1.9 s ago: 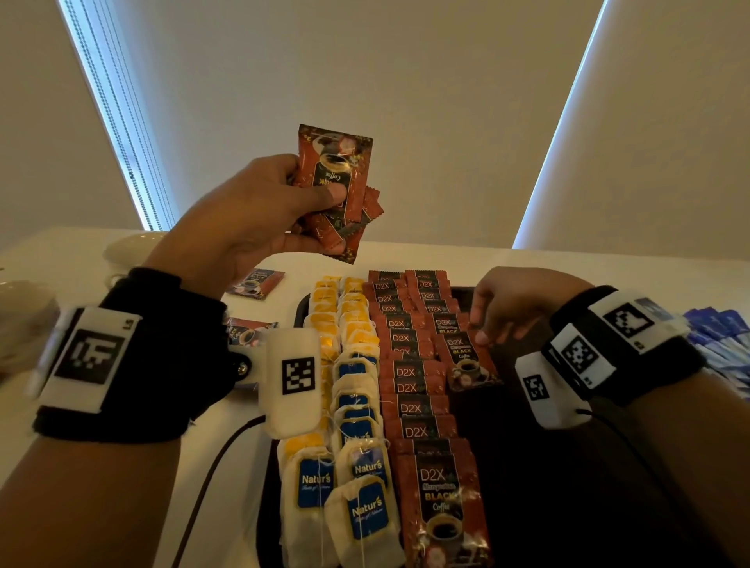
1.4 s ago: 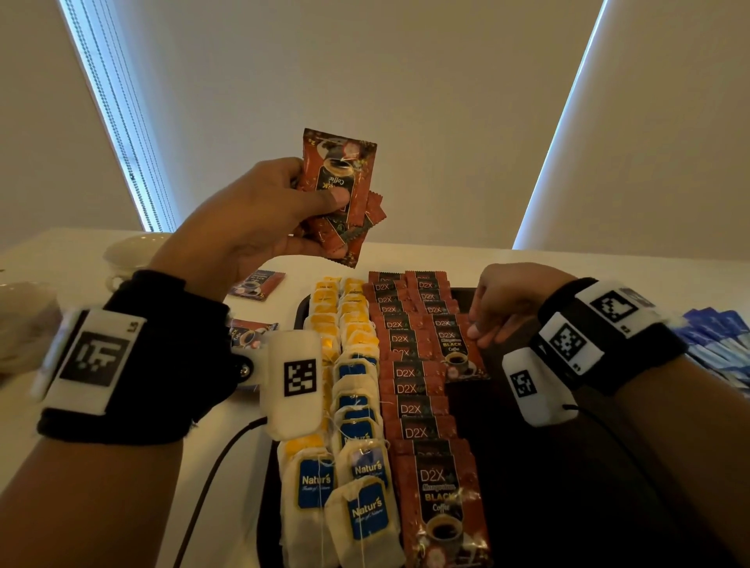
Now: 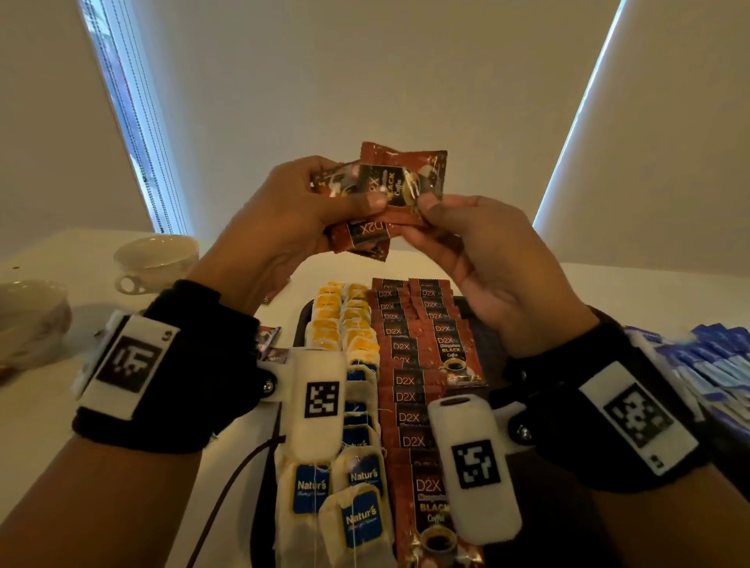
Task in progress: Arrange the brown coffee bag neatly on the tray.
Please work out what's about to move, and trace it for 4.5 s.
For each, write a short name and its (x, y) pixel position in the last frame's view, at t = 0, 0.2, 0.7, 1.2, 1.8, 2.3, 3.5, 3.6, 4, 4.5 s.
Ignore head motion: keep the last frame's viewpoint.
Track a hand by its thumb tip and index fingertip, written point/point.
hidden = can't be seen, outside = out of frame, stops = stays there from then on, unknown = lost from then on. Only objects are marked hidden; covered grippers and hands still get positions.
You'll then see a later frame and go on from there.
small bunch of brown coffee sachets: (361, 213) (346, 227) (351, 227) (330, 202) (341, 205) (366, 270) (354, 235) (354, 237) (353, 239) (355, 247)
brown coffee sachet: (404, 183) (395, 221) (419, 252) (484, 358) (460, 372) (458, 372) (458, 372) (458, 372) hidden hidden
brown coffee sachet: hidden hidden hidden hidden hidden (372, 250) (506, 369) (495, 393) (464, 388) (462, 389)
left hand: (387, 200)/(371, 180) (382, 221)/(364, 195) (387, 223)/(370, 199) (341, 186)/(334, 161) (350, 192)/(342, 170) (396, 251)/(388, 225) (366, 214)/(362, 209) (367, 215)/(363, 210) (366, 216)/(360, 209) (361, 228)/(363, 222)
right hand: (423, 196)/(425, 197) (417, 197)/(426, 181) (437, 231)/(441, 231) (508, 352)/(506, 347) (480, 368)/(482, 363) (384, 212)/(401, 208) (526, 361)/(528, 364) (527, 388)/(527, 393) (492, 386)/(493, 385) (470, 324)/(488, 333)

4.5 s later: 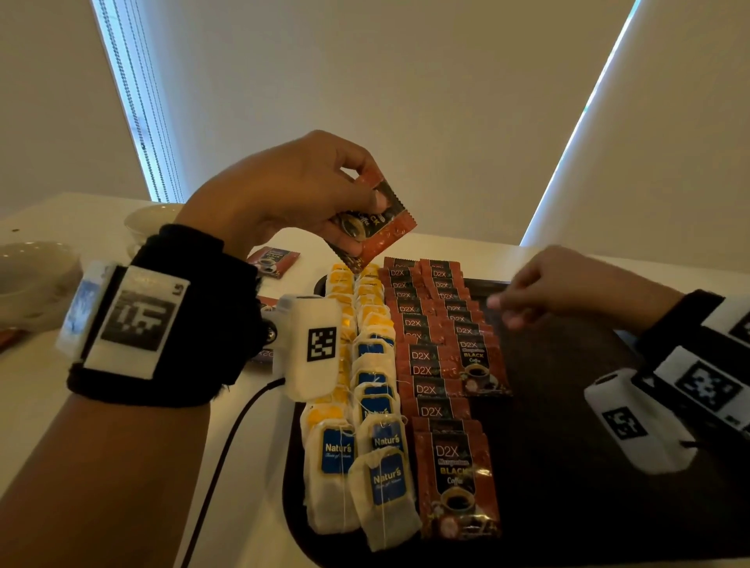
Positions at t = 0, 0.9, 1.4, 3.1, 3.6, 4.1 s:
small bunch of brown coffee sachets: (371, 225) (470, 275) (495, 386) (476, 374) stops
left hand: (392, 202)/(392, 197) (430, 233)/(428, 229) (406, 203)/(404, 193) unknown
right hand: (486, 304)/(502, 313) (500, 283)/(495, 269) (519, 374)/(508, 338) unknown

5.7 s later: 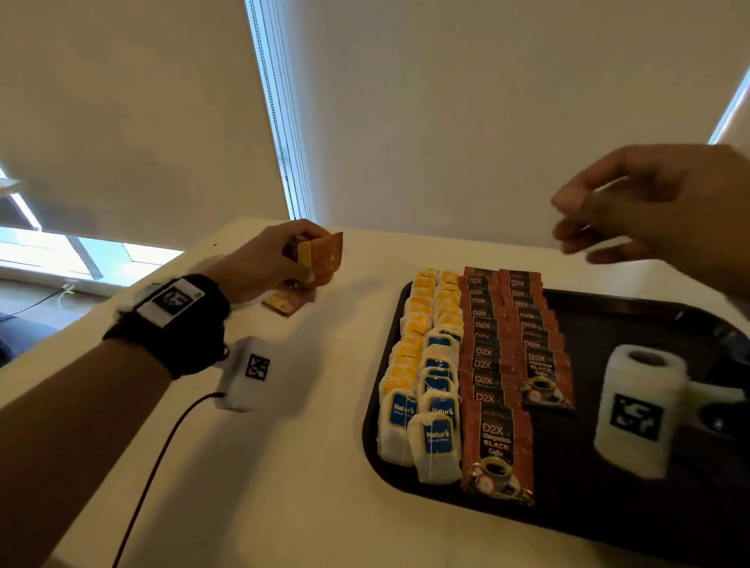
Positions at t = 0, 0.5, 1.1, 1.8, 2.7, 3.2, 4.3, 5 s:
stack of brown coffee sachets: hidden (446, 244) (471, 192) (421, 172) (426, 179) (483, 218) (458, 220) (465, 233)
brown coffee sachet: hidden hidden (550, 216) (562, 400) (544, 393) (537, 385) (537, 385) hidden
brown coffee sachet: hidden hidden hidden hidden hidden hidden (561, 438) (551, 426)

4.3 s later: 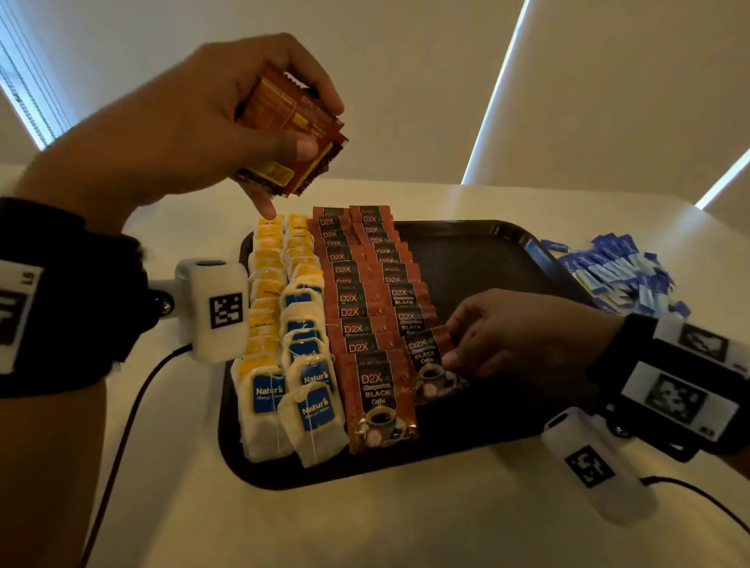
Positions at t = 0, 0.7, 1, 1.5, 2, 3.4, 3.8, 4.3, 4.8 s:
stack of brown coffee sachets: (291, 131) (304, 154) (343, 181) (348, 187) (332, 143) (340, 179) (339, 181) (341, 185) (322, 166)
brown coffee sachet: hidden hidden hidden (371, 194) (418, 269) (434, 373) (431, 361) stops
left hand: (327, 143)/(346, 90) (320, 165)/(352, 117) (353, 202)/(386, 153) (383, 245)/(408, 171) (352, 157)/(365, 107) (355, 193)/(372, 148) (355, 196)/(378, 158) (361, 200)/(390, 171) (346, 185)/(369, 152)
right hand: (452, 361)/(442, 339) (440, 333)/(437, 303) (402, 125)/(384, 227) (371, 178)/(369, 238) (434, 263)/(416, 246) (442, 353)/(435, 323) (432, 324)/(430, 295) (388, 308)/(382, 270) (346, 292)/(347, 249)

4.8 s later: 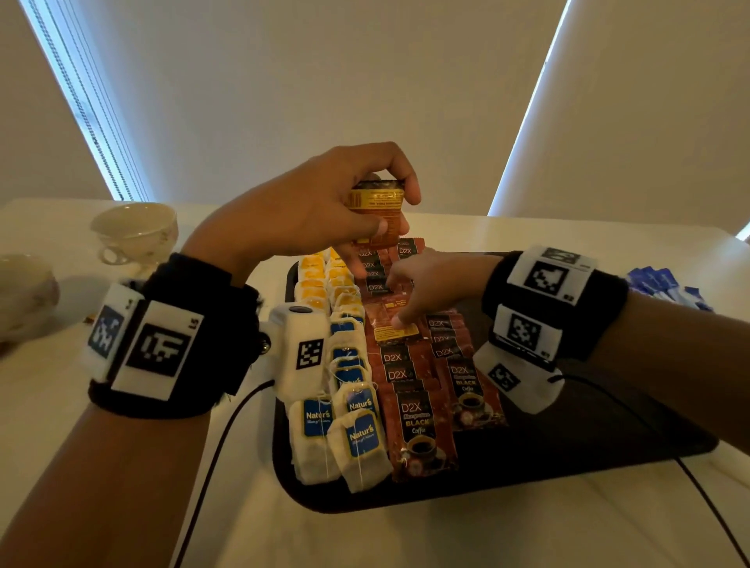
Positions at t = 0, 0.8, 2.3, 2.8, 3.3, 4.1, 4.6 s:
stack of brown coffee sachets: (376, 211) (368, 209) (372, 219) (368, 218) (365, 217) (363, 216) (358, 211)
brown coffee sachet: (391, 319) (465, 339) (486, 409) (475, 403) (470, 380) hidden hidden
row of overlapping brown coffee sachets: (397, 357) (397, 357) (397, 357) (397, 357) (397, 357) (393, 352) (389, 339)
left hand: (397, 227)/(419, 198) (385, 222)/(409, 194) (387, 232)/(411, 205) (381, 231)/(408, 205) (378, 230)/(406, 206) (378, 228)/(404, 201) (371, 222)/(395, 194)
right hand: (386, 321)/(385, 280) (489, 315)/(484, 320) (492, 452)/(457, 382) (482, 435)/(439, 338) (474, 408)/(436, 334) (408, 449)/(377, 352) (406, 422)/(378, 340)

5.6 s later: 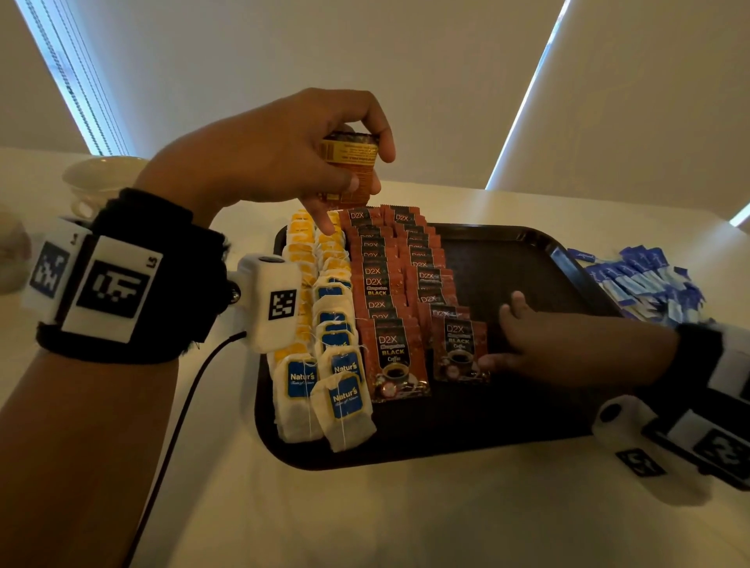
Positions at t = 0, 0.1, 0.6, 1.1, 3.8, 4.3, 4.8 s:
stack of brown coffee sachets: (348, 169) (348, 169) (375, 182) (430, 264) hidden (457, 348) (457, 348)
left hand: (361, 182)/(392, 151) (364, 182)/(391, 151) (392, 191)/(420, 152) (444, 223)/(464, 204) unknown
right hand: (477, 353)/(499, 303) (474, 351)/(498, 335) (442, 267)/(435, 273) (463, 254)/(441, 244) unknown

